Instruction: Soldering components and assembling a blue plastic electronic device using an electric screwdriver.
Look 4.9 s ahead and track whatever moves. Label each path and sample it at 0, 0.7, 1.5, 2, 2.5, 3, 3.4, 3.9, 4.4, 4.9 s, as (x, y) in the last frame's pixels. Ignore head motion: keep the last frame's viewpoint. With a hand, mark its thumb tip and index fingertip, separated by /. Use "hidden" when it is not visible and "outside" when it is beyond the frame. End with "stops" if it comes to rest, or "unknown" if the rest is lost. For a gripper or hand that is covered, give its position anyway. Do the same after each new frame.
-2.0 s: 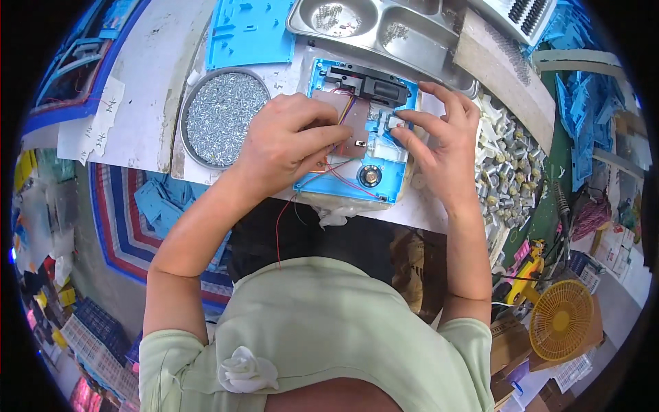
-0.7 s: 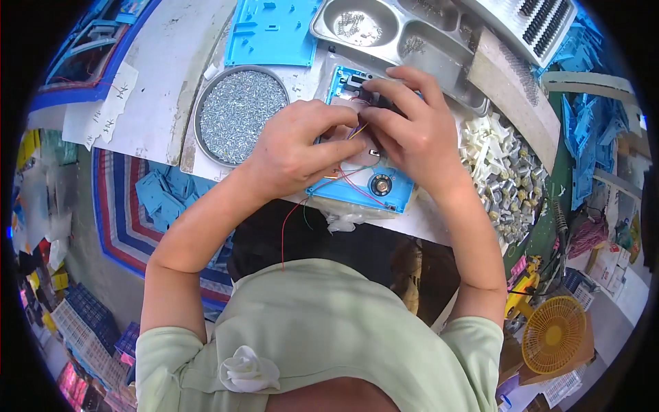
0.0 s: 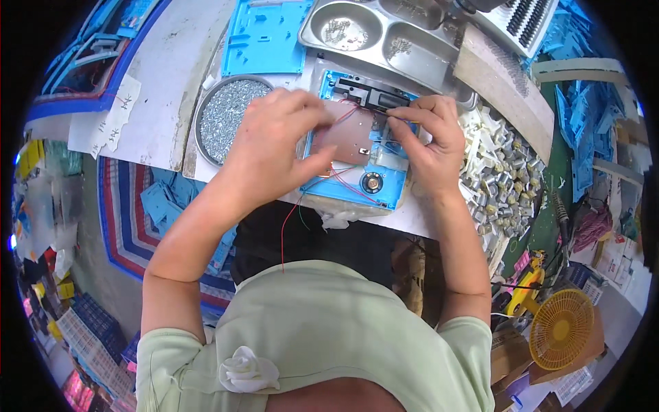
black soldering iron: (564, 225) (564, 225) (564, 225) (552, 260) (467, 202) (453, 199) (450, 202) (458, 201) (452, 199) (457, 201)
bunch of thin coloured wires: (369, 109) (407, 123) (403, 133) (398, 135) (393, 138) stops
left hand: (318, 137)/(330, 118) (390, 126)/(405, 112) (392, 130)/(400, 125) (384, 134)/(396, 130) (376, 139)/(386, 133) stops
right hand: (392, 124)/(394, 115) (406, 131)/(411, 128) (562, 240)/(560, 233) (542, 281)/(549, 276) (447, 219)/(464, 204) (431, 209)/(448, 193) (427, 212)/(445, 198) (436, 213)/(452, 198) (430, 210)/(447, 195) (434, 210)/(452, 196)

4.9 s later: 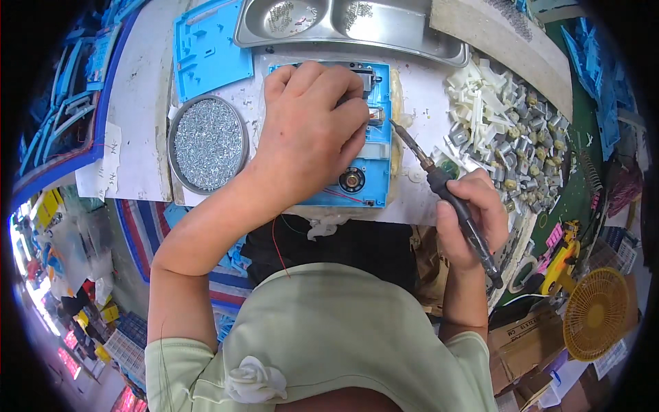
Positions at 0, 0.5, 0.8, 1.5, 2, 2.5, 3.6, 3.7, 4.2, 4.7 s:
black soldering iron: (449, 196) (452, 192) (452, 191) (448, 187) (442, 184) (453, 184) (449, 186) (450, 187) (463, 188) (470, 169)
bunch of thin coloured wires: (370, 123) hidden hidden hidden hidden hidden hidden hidden hidden (303, 101)
left hand: (350, 128)/(356, 118) (356, 128)/(360, 116) (359, 124)/(364, 113) (361, 114)/(360, 111) (356, 113)/(361, 110) (358, 113)/(364, 110) (356, 112)/(364, 109) (355, 113)/(363, 110) (326, 122)/(342, 106) (274, 117)/(285, 97)
right hand: (435, 200)/(453, 182) (438, 198)/(456, 180) (437, 196)/(455, 177) (430, 190)/(448, 170) (427, 187)/(442, 170) (436, 188)/(454, 169) (433, 190)/(448, 171) (434, 190)/(450, 171) (448, 191)/(465, 172) (457, 175)/(475, 154)

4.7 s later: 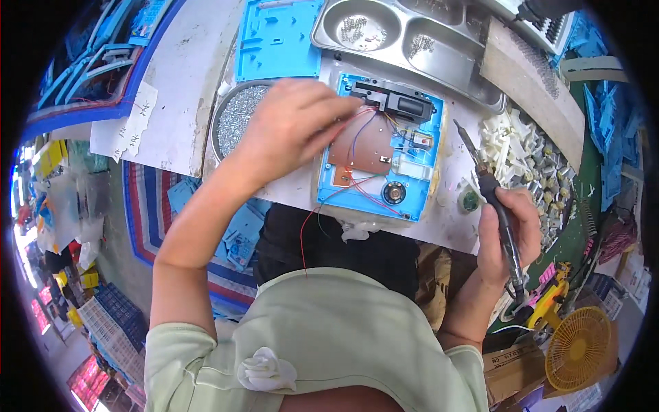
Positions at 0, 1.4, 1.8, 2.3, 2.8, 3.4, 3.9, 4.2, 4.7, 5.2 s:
black soldering iron: (494, 201) (490, 165) (459, 195) (448, 191) (448, 194) (449, 188) (449, 187) (450, 187) (451, 186) (463, 178)
bunch of thin coloured wires: (366, 113) (397, 119) stops
left hand: (334, 121)/(352, 105) (386, 124)/(384, 118) (385, 122)/(379, 116) stops
right hand: (482, 205)/(501, 190) (462, 167)/(495, 148) (442, 198)/(467, 184) (429, 192)/(449, 178) (432, 194)/(447, 184) (432, 188)/(451, 176) (431, 187)/(453, 173) (432, 186)/(452, 174) (434, 187)/(452, 174) (444, 181)/(466, 164)

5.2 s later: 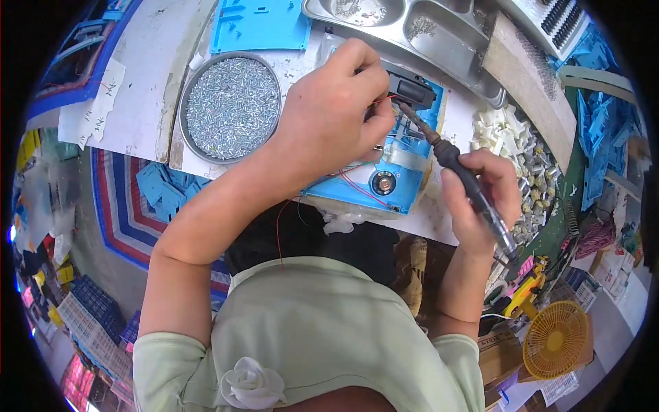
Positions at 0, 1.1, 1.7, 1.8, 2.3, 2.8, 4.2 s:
black soldering iron: (459, 171) (482, 207) (493, 215) (499, 211) (435, 135) (445, 147) (431, 175)
bunch of thin coloured wires: (390, 98) hidden hidden hidden (362, 88) stops
left hand: (381, 102)/(372, 97) (388, 125)/(393, 110) (398, 146)/(409, 144) (393, 148)/(403, 145) (394, 145)/(391, 135) (394, 144)/(391, 137) (376, 159)/(380, 148)
right hand: (438, 173)/(463, 157) (467, 208)/(494, 201) (480, 216)/(504, 210) (483, 212)/(508, 203) (408, 146)/(434, 114) (413, 151)/(445, 129) (389, 182)/(428, 159)

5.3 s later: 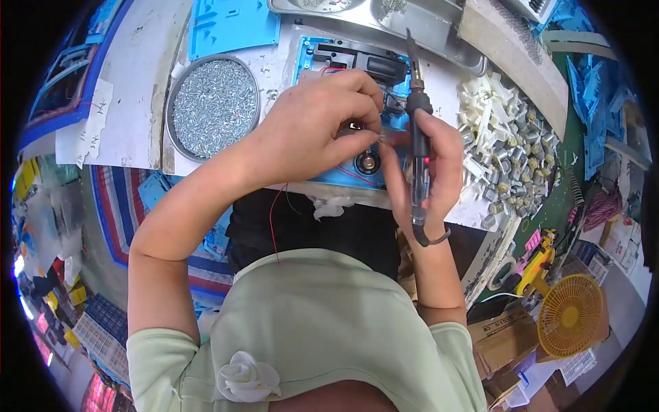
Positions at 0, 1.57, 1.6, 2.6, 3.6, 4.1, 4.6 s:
black soldering iron: (419, 129) (450, 207) (450, 206) (451, 208) (472, 217) (474, 214) (528, 248)
left hand: (364, 135)/(365, 127) (351, 148)/(357, 141) (352, 148)/(357, 141) (356, 149)/(360, 142) (357, 150)/(367, 140) (341, 150)/(355, 143) (344, 165)/(367, 150)
right hand: (384, 146)/(416, 114) (438, 209)/(444, 194) (438, 209)/(443, 193) (441, 213)/(448, 195) (466, 219)/(474, 202) (470, 218)/(478, 199) (531, 240)/(535, 229)

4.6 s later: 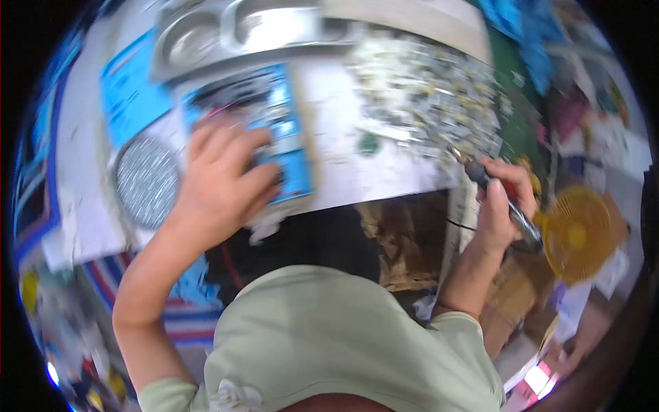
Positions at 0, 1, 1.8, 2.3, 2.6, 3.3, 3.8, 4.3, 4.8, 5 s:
black soldering iron: (492, 191) (533, 116) stops
blue plastic cover panel: hidden hidden hidden hidden hidden (490, 3) outside (259, 88) (262, 129) (255, 130)
left hand: (265, 188)/(274, 167) (249, 184)/(260, 159) (271, 146)/(276, 118) (275, 144)/(273, 119) (269, 120)/(265, 104) (261, 111)/(266, 85) (253, 105)/(258, 83) (192, 90)/(212, 12) (237, 164)/(193, 99) (236, 159)/(200, 105)
right hand: (489, 181)/(491, 168) (341, 132)/(343, 120) (303, 106)/(314, 109) (298, 109)/(321, 114) (300, 106)/(321, 118) (491, 15)/(493, 15) unknown

